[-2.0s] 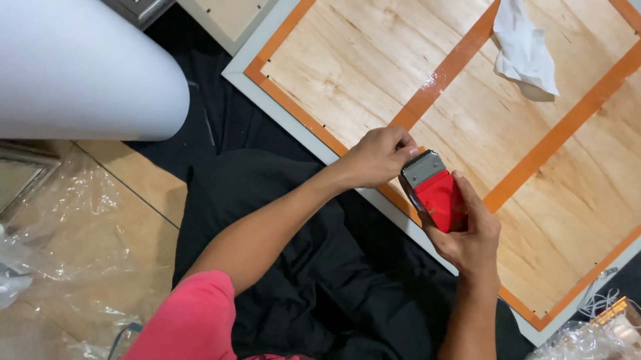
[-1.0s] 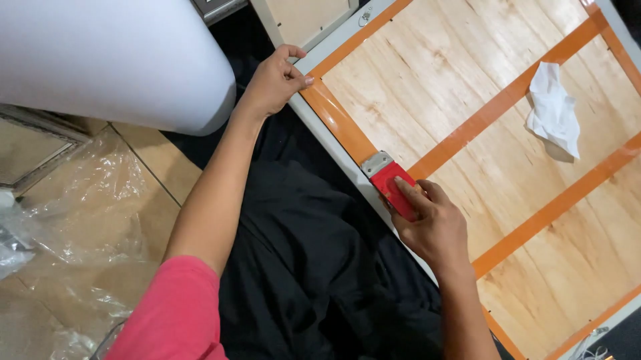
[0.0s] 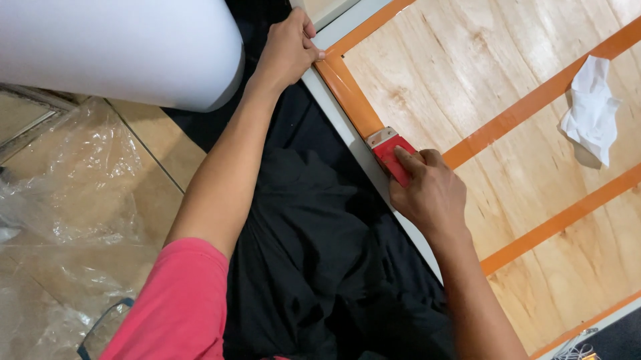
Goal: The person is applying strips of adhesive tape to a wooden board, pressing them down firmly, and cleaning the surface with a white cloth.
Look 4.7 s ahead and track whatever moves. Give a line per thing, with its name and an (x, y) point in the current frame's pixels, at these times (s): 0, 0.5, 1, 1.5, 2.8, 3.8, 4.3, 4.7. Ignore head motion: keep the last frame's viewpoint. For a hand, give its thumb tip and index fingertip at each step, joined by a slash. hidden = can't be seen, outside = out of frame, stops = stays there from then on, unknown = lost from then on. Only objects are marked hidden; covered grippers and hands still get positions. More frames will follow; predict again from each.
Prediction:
left hand: (323, 52)/(311, 39) (323, 53)/(313, 38) (322, 53)/(314, 38) (323, 51)/(315, 37) (323, 52)/(316, 38) (342, 136)/(352, 91) (334, 95)/(330, 48) (325, 87)/(316, 58)

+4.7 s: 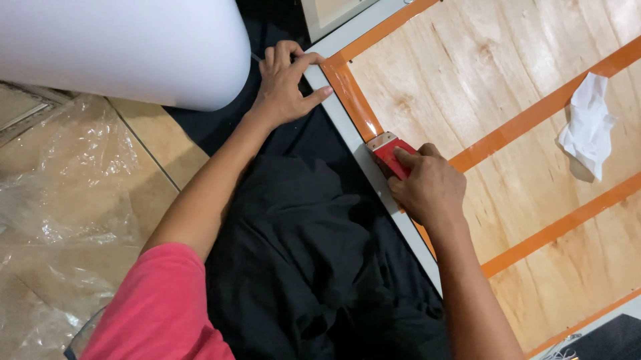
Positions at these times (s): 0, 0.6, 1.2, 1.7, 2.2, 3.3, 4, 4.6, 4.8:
red tape dispenser with brown tape roll: (392, 155) (392, 154) (394, 153) (392, 153) (435, 226) (466, 281) (464, 279) stops
left hand: (332, 91)/(324, 60) (344, 98)/(332, 52) (365, 185)/(390, 128) (368, 185)/(391, 128) (369, 174)/(393, 127) (370, 170)/(395, 122) (370, 170)/(395, 122) (360, 172)/(394, 122) (371, 181)/(385, 118)
right hand: (400, 177)/(398, 152) (399, 176)/(397, 154) (393, 177)/(396, 150) (391, 177)/(390, 150) (438, 256)/(435, 218) (470, 309)/(467, 279) (469, 305)/(465, 277) stops

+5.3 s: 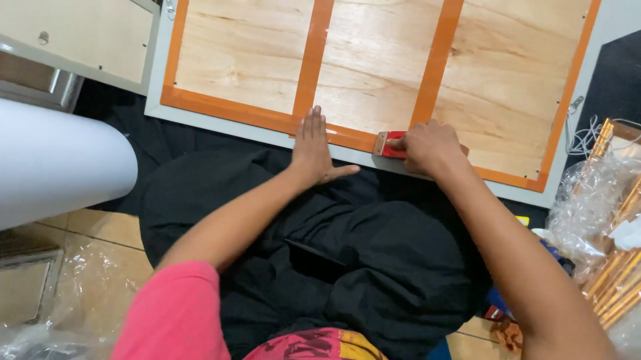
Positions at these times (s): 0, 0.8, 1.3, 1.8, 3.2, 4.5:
red tape dispenser with brown tape roll: (394, 145) (394, 146) (418, 148) (418, 148) (418, 148) (442, 150)
left hand: (357, 172)/(320, 118) (340, 162)/(311, 121) (393, 183)/(372, 129) (385, 175)/(374, 131) (388, 189)/(378, 131) (390, 182)/(375, 126)
right hand: (407, 162)/(394, 150) (393, 161)/(396, 148) (571, 269)/(573, 256) (490, 214)/(494, 200) (471, 186)/(464, 187) (392, 148)/(395, 144)

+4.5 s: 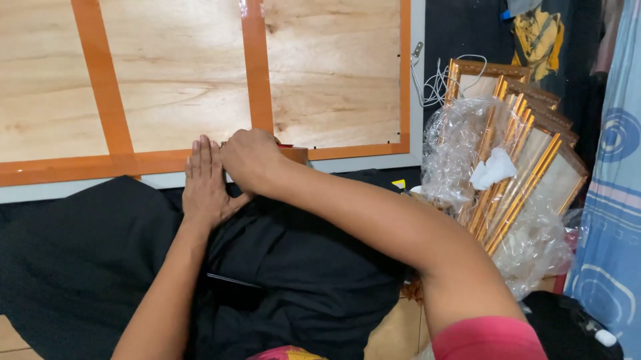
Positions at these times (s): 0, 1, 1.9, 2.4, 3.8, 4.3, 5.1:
red tape dispenser with brown tape roll: (286, 153) (455, 144) (447, 144) (445, 143) (437, 140) (434, 141) (445, 149)
left hand: (255, 196)/(215, 142) (257, 202)/(207, 143) (258, 202)/(208, 143) (255, 203)/(210, 142) (359, 193)/(353, 145) (388, 174)/(394, 144) (410, 179)/(418, 142)
right hand: (237, 164)/(239, 159) (472, 162)/(440, 137) (468, 162)/(433, 137) (462, 171)/(463, 146) (458, 156)/(460, 142) (463, 156)/(453, 145) (457, 158)/(464, 128)

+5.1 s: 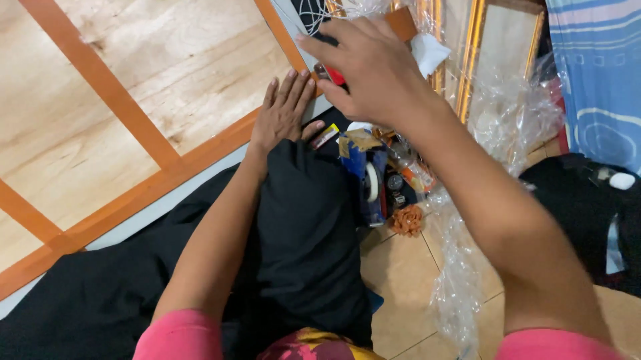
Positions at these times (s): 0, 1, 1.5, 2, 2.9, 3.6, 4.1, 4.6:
red tape dispenser with brown tape roll: (346, 70) (366, 47) (366, 47) (366, 45) (366, 41) (358, 42) (352, 45) (348, 48)
red utility knife: hidden (407, 203) (352, 119) (334, 98) (334, 95) (344, 112) (239, 84) (235, 70)
left hand: (325, 122)/(315, 78) (309, 144)/(294, 99) (309, 126)/(296, 61) (308, 125)/(328, 59) (311, 111)/(338, 55) (310, 122)/(335, 52) (277, 141)/(230, 101) (283, 151)/(230, 103)
right hand: (327, 84)/(311, 46) (400, 218)/(408, 211) (352, 144)/(352, 132) (333, 114)/(333, 104) (337, 112)/(333, 102) (352, 127)/(353, 114) (249, 90)/(239, 67) (379, 40)/(351, 15)

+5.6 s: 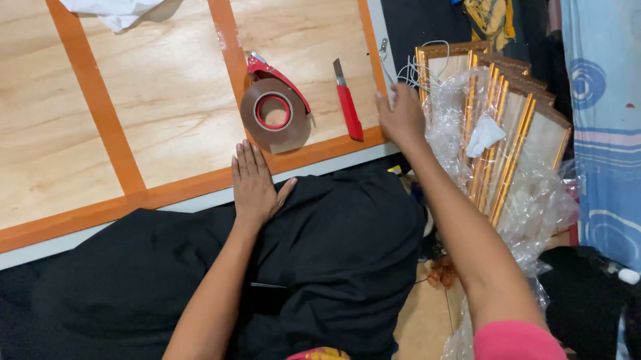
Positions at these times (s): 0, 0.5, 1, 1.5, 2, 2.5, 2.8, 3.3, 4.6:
small crumpled white cloth: (485, 135) (485, 135) (485, 135) (506, 133) (548, 154) (376, 145) (378, 129) (489, 223) (343, 140)
left hand: (298, 181)/(256, 145) (301, 183)/(260, 146) (300, 182)/(261, 146) (301, 178)/(269, 141) (310, 203)/(308, 187) (306, 210)/(299, 210) (294, 220)/(295, 199) (306, 198)/(325, 211) (271, 213)/(250, 167)
right hand: (368, 97)/(383, 93) (402, 118)/(408, 120) (404, 130)/(410, 120) (497, 146)/(495, 143) (568, 154)/(570, 142) (365, 143)/(368, 134) (380, 103)/(388, 100) (503, 233)/(510, 223) (345, 172)/(353, 144)

